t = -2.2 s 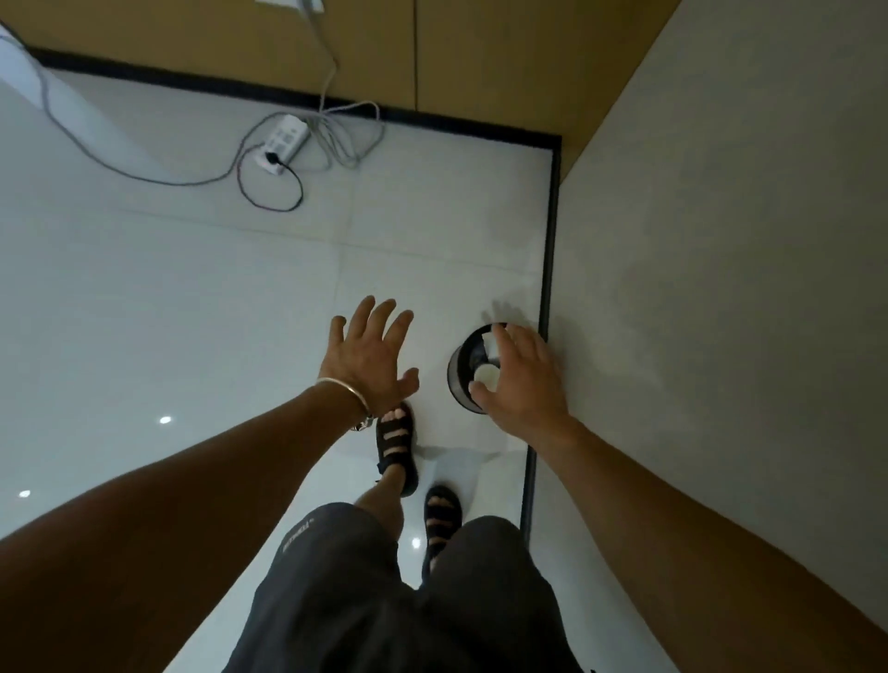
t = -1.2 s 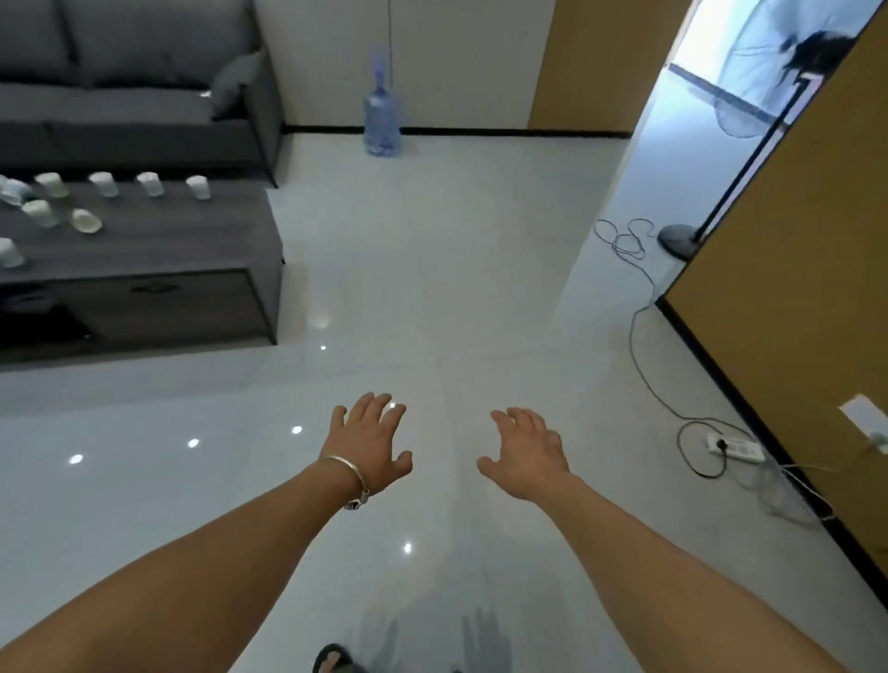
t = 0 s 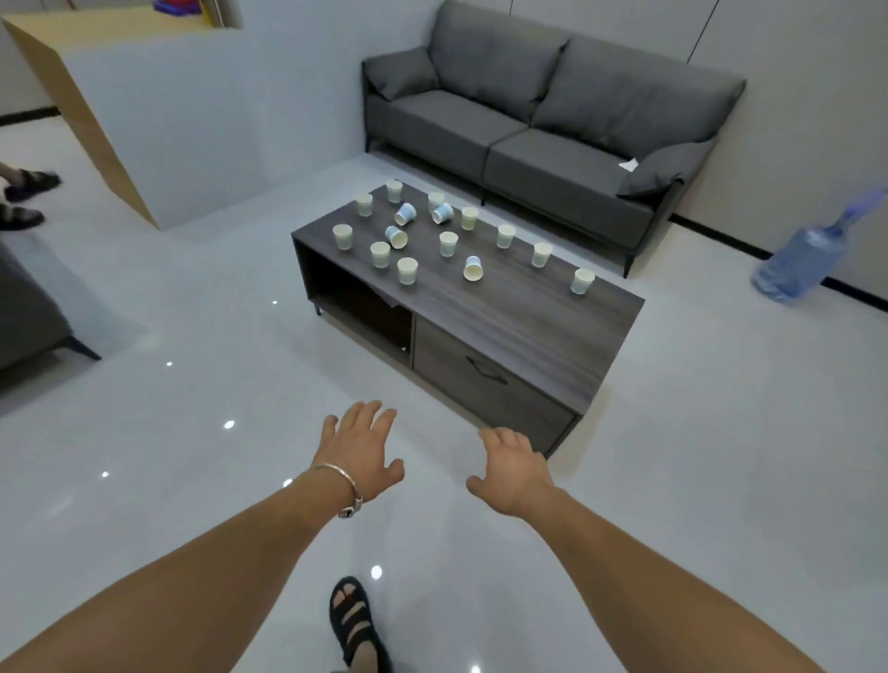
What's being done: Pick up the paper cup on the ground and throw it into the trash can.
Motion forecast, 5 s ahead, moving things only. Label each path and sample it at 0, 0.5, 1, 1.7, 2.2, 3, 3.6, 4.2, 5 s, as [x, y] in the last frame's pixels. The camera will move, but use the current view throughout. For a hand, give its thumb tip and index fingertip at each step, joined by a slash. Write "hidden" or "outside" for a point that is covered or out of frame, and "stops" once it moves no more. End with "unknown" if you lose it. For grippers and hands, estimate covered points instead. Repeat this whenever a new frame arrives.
white and blue paper cup: [407, 271] [407, 271] [407, 271] [407, 271] [377, 263] [327, 269] [350, 195] [408, 201] [173, 657]
white and blue paper cup: [380, 254] [380, 254] [380, 254] [380, 254] [380, 254] [378, 259] [385, 200] [404, 233] outside
left hand: [401, 456]/[392, 404] [378, 316]/[376, 282] [350, 230]/[342, 201] [351, 236]/[357, 222] [360, 255]/[362, 244] [330, 266]/[328, 261] [347, 196]/[354, 185] [391, 199]/[422, 188] [127, 613]/outside
right hand: [469, 476]/[482, 428] [429, 345]/[447, 317] [405, 252]/[418, 240] [395, 250]/[416, 241] [371, 256]/[388, 255] [373, 260]/[380, 251] [378, 198]/[391, 190] [388, 223]/[420, 226] outside

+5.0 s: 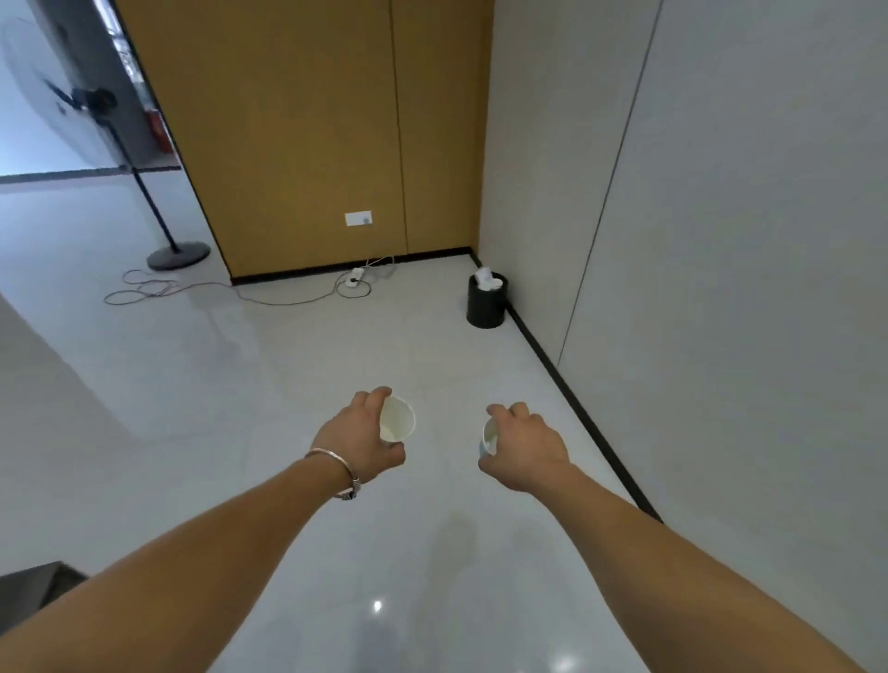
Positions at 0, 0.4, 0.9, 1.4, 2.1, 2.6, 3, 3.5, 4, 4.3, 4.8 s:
white and blue paper cup: [394, 419] [493, 322] [517, 258] [511, 223] [495, 212] [489, 263] [491, 288] stops
white and blue paper cup: [490, 437] [558, 342] [562, 270] [547, 230] [516, 218] [499, 260] [499, 285] [497, 285] [487, 242] hidden hidden
left hand: [403, 443]/[387, 387] [503, 335]/[486, 303] [525, 266]/[511, 241] [521, 228]/[505, 213] [500, 216]/[489, 202] [494, 264]/[485, 259] [494, 291]/[488, 284] [493, 287]/[483, 282] [470, 247]/[458, 239] [450, 215]/[434, 209] [427, 211]/[406, 211]
right hand: [480, 453]/[488, 405] [552, 352]/[559, 322] [559, 277]/[562, 258] [546, 235]/[543, 222] [515, 220]/[515, 213] [497, 262]/[499, 256] [496, 288]/[498, 281] [496, 290]/[495, 279] [483, 245]/[482, 237] [465, 219]/[459, 211] [435, 209]/[416, 203]

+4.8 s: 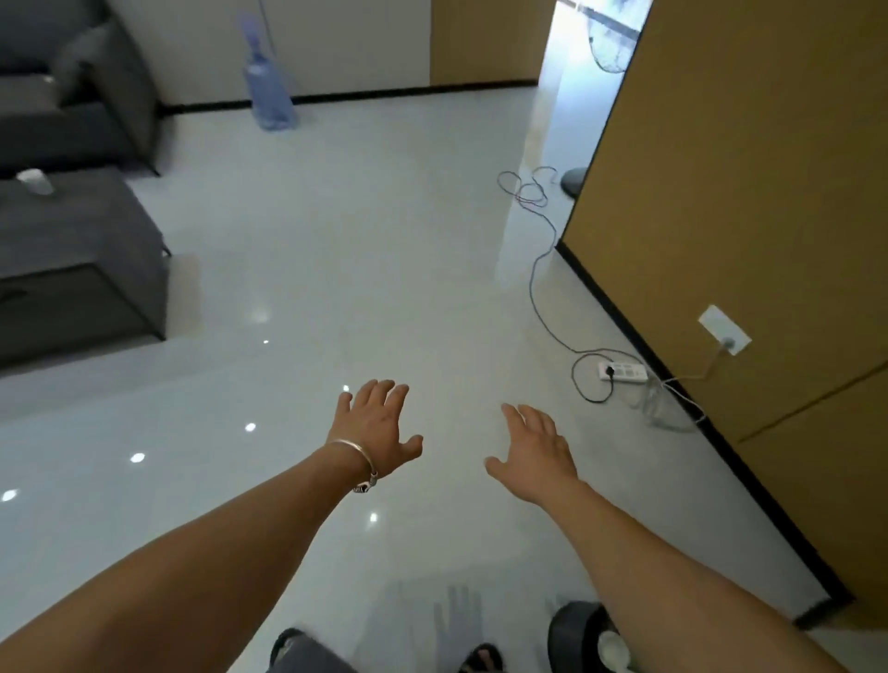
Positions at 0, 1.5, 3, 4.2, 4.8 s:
white and blue paper cup: [35, 182] [35, 182] [35, 182] outside outside
left hand: [421, 432]/[404, 380] outside outside outside outside
right hand: [484, 453]/[508, 399] outside outside outside outside

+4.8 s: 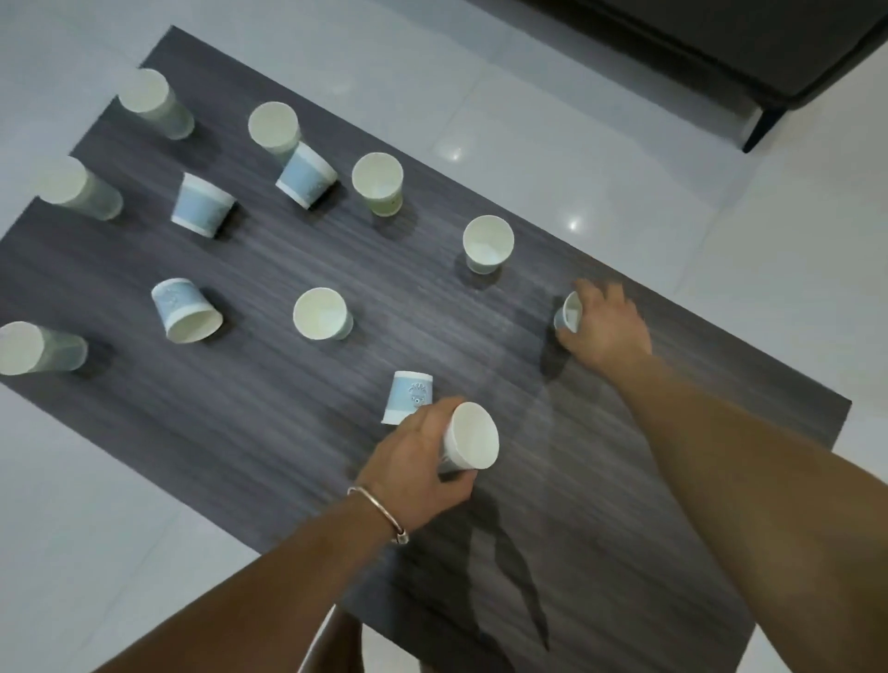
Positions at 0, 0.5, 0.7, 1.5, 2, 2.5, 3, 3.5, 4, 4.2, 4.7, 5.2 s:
white and blue paper cup: [468, 437] [432, 469] [447, 597] hidden hidden hidden hidden hidden hidden outside outside outside
white and blue paper cup: [570, 314] [558, 435] [643, 628] hidden hidden hidden hidden hidden hidden hidden outside outside
left hand: [472, 471]/[464, 405] [431, 517]/[431, 424] [417, 660]/[448, 555] unknown
right hand: [557, 331]/[575, 282] [539, 453]/[570, 377] [616, 648]/[681, 548] unknown

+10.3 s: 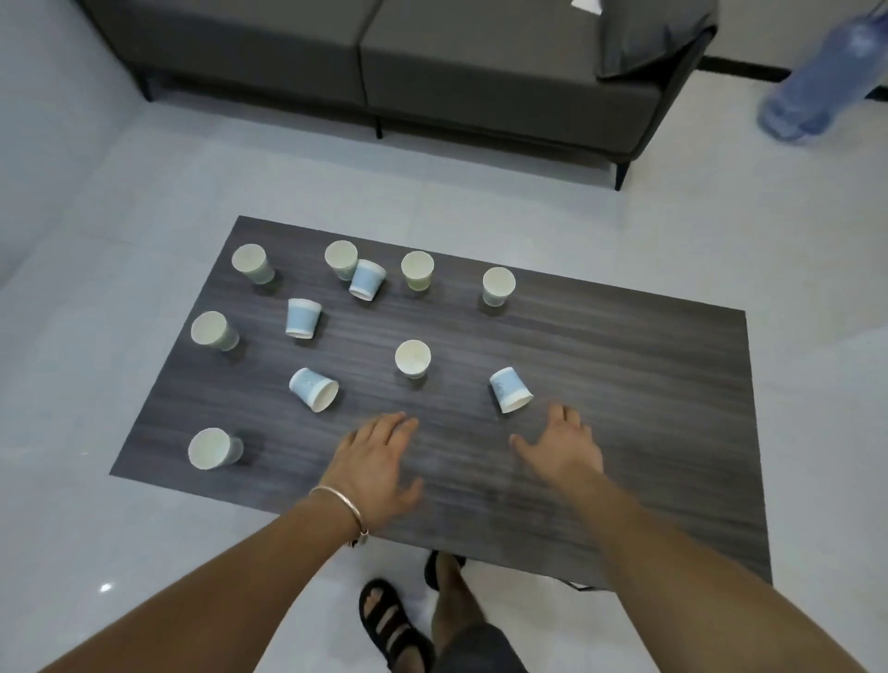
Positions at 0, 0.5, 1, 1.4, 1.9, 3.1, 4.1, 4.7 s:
white and blue paper cup: [509, 390] [509, 390] [446, 389] [373, 437] [305, 426] outside hidden hidden
white and blue paper cup: [412, 358] [412, 358] [412, 358] [412, 358] [393, 387] outside hidden hidden
left hand: [424, 475]/[416, 409] [455, 422]/[451, 378] [440, 408]/[431, 359] [383, 449]/[365, 410] [309, 447]/[282, 384] outside unknown
right hand: [510, 434]/[553, 402] [486, 409]/[516, 383] [439, 403]/[438, 378] [412, 372]/[416, 328] [389, 404]/[393, 366] unknown

